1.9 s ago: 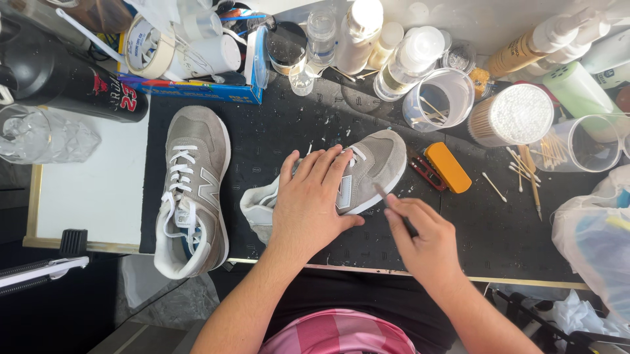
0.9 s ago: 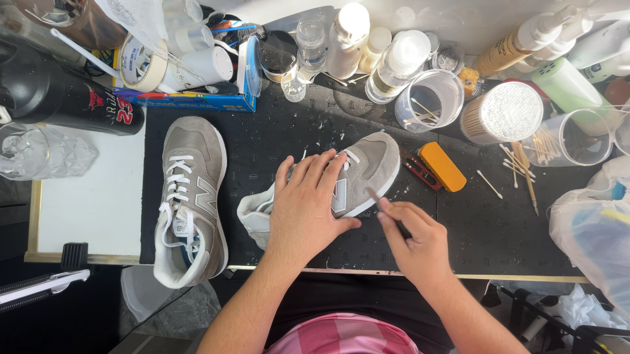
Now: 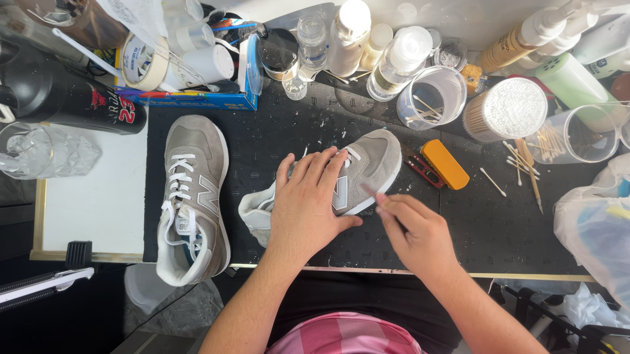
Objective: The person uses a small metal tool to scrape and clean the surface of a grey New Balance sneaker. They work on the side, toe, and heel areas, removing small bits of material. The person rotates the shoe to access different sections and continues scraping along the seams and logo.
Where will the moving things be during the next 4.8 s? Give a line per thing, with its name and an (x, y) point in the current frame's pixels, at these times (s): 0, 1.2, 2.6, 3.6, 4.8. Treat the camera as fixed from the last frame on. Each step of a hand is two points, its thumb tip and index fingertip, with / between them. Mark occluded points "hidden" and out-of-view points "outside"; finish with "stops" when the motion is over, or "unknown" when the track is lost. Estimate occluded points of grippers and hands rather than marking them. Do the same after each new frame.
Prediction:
small metal scraping tool: (378, 200) (375, 193) (381, 191) (379, 186) (386, 179)
left hand: (359, 229)/(341, 152) (357, 228)/(341, 151) (357, 227)/(339, 149) (359, 210)/(314, 150) (382, 190)/(334, 154)
right hand: (380, 211)/(380, 203) (381, 203)/(379, 194) (386, 204)/(386, 196) (379, 204)/(381, 186) (391, 191)/(389, 181)

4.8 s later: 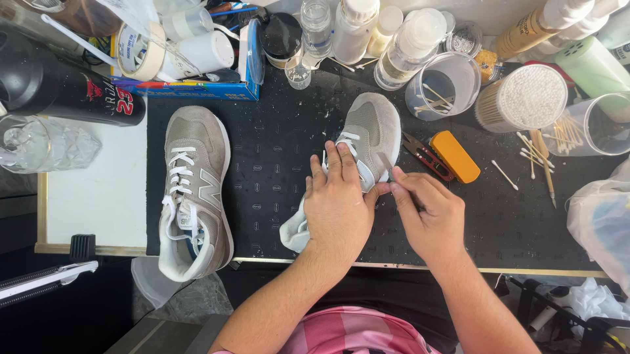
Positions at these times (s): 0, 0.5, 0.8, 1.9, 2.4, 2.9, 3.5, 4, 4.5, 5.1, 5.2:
small metal scraping tool: (393, 173) (394, 170) (392, 175) (391, 176) (390, 180) (389, 184) (395, 176) (394, 175) (392, 181) (407, 178) (410, 178)
left hand: (388, 185)/(338, 146) (383, 187)/(336, 146) (380, 183)/(340, 146) (381, 184)/(338, 146) (376, 176)/(337, 146) (368, 174)/(338, 147) (366, 173)/(338, 146) (365, 174)/(338, 147) (362, 172)/(336, 144) (371, 179)/(351, 135) (363, 163)/(345, 133)
right hand: (397, 185)/(396, 175) (396, 181)/(396, 171) (395, 187)/(394, 178) (393, 187)/(392, 178) (391, 191)/(391, 182) (389, 194)/(391, 189) (396, 188)/(399, 183) (395, 187)/(396, 180) (394, 192)/(397, 177) (409, 192)/(411, 176) (412, 192)/(414, 175)

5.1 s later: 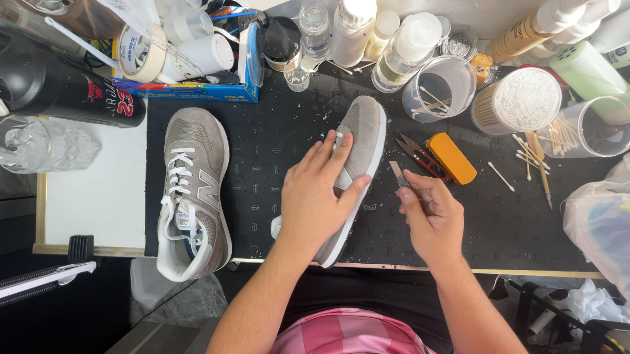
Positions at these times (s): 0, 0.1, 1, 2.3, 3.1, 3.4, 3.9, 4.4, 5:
grey New Balance sneaker: (341, 179) (336, 178) (316, 181) stops
small metal scraping tool: (402, 179) (405, 179) (411, 173) (408, 165) (407, 171) (398, 175) (393, 181) (390, 184) (408, 171)
left hand: (366, 180)/(346, 136) (358, 164)/(340, 134) (358, 215)/(375, 151) (357, 208)/(377, 145) (358, 208)/(377, 143) (357, 207)/(375, 142) (357, 207)/(374, 139) (357, 207)/(371, 136) (360, 209)/(364, 133)
right hand: (404, 192)/(406, 176) (407, 192)/(409, 175) (413, 185)/(415, 170) (407, 173)/(411, 164) (406, 175)/(411, 165) (396, 181)/(400, 176) (392, 188)/(396, 181) (389, 190)/(393, 184) (404, 176)/(408, 166)

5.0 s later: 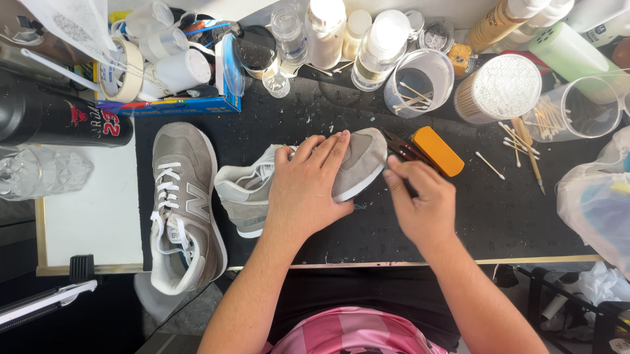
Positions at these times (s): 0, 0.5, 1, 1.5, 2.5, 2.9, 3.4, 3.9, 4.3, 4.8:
grey New Balance sneaker: (300, 180) (303, 186) (304, 187) (303, 186) (313, 190) (308, 187) (306, 180) (299, 173) stops
small metal scraping tool: (391, 167) (395, 165) (401, 174) (389, 183) (415, 201) (411, 213) (376, 240) (359, 225) (343, 223) (344, 234)
left hand: (348, 208)/(343, 132) (351, 213)/(348, 142) (351, 214)/(351, 145) (351, 214)/(350, 144) (350, 232)/(373, 200) (345, 235)/(343, 216) (341, 224)/(265, 179) (322, 220)/(286, 162) (316, 214)/(287, 159) (317, 211)/(288, 160)
right hand: (388, 172)/(391, 162) (397, 173)/(401, 162) (400, 178)/(403, 169) (389, 189)/(393, 182) (395, 208)/(393, 186) (392, 220)/(387, 202) (353, 247)/(350, 232) (362, 234)/(363, 221) (348, 229)/(351, 221) (348, 237)/(352, 233)

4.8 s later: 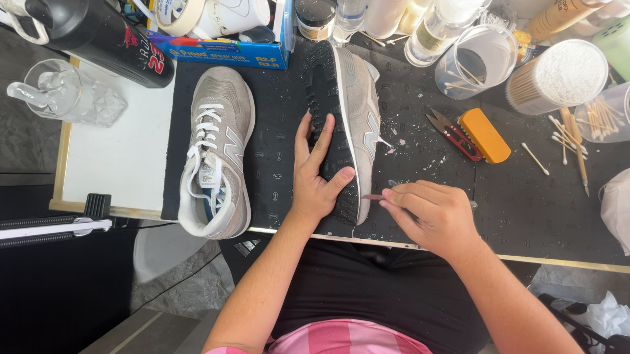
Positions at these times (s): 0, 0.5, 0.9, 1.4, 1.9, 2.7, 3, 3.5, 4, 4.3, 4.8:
small metal scraping tool: (380, 198) (378, 201) (378, 208) (376, 207) (374, 218) (373, 221) (375, 222) (394, 182) (365, 155) (364, 157) (361, 167)
left hand: (356, 172)/(331, 119) (355, 171)/(329, 118) (356, 170)/(330, 118) (355, 169)/(329, 118) (358, 171)/(331, 119) (357, 171)/(331, 118) (356, 171)/(331, 119) (364, 185)/(325, 116) (347, 175)/(315, 115) stops
right hand: (383, 201)/(389, 197) (383, 206)/(389, 202) (381, 214)/(387, 209) (383, 212)/(388, 210) (380, 223)/(383, 219) (379, 226)/(382, 220) (381, 224)/(382, 220) (395, 189)/(400, 180) (368, 163)/(371, 155) (368, 162)/(372, 157) (365, 173)/(368, 167)

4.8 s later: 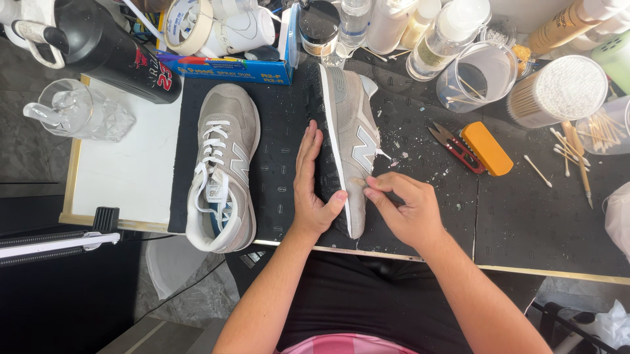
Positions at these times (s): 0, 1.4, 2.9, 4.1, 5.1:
small metal scraping tool: (364, 184) (365, 193) (366, 210) (372, 167) (369, 164)
right hand: (368, 190)/(371, 184) (367, 198)/(372, 191) (368, 215)/(369, 207) (377, 176)/(375, 162) (374, 170)/(375, 161)

